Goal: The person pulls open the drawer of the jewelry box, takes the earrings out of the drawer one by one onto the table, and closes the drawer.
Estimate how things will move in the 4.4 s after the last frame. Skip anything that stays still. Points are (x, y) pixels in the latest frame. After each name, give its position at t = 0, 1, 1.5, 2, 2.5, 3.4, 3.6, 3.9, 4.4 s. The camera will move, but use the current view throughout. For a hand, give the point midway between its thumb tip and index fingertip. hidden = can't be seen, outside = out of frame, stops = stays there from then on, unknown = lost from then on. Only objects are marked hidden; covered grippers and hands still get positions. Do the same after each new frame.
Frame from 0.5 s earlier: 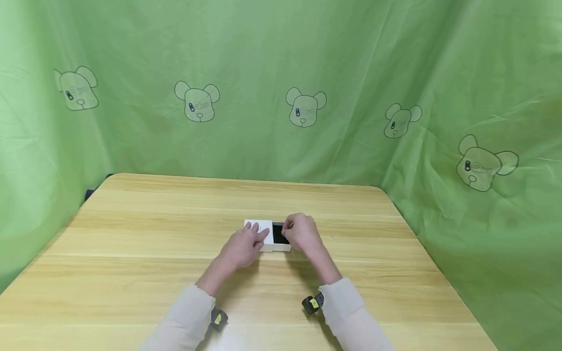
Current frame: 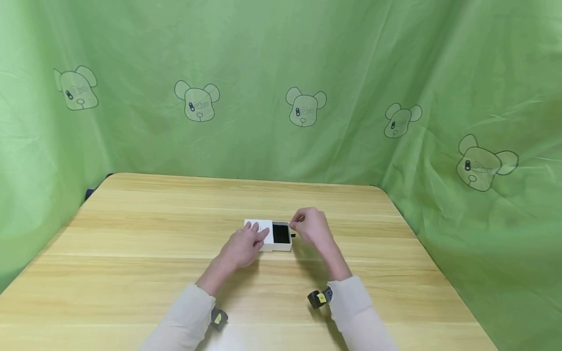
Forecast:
tiny earring: (290, 227) (316, 224) (321, 233) (324, 237) stops
right hand: (304, 225) (331, 222) (337, 232) (339, 234) stops

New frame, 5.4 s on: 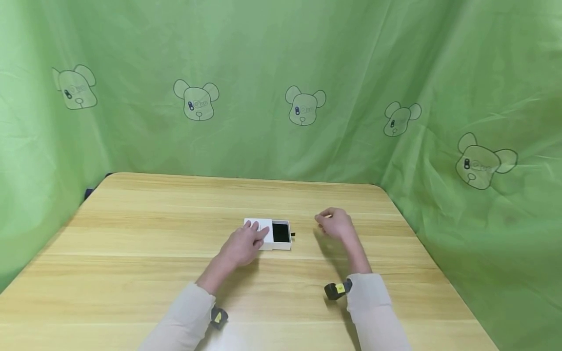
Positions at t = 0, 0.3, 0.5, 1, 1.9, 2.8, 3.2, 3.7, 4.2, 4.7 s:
right hand: (330, 216) (321, 216) (313, 221) (304, 225) (301, 226) (296, 228) (294, 229) (288, 232) stops

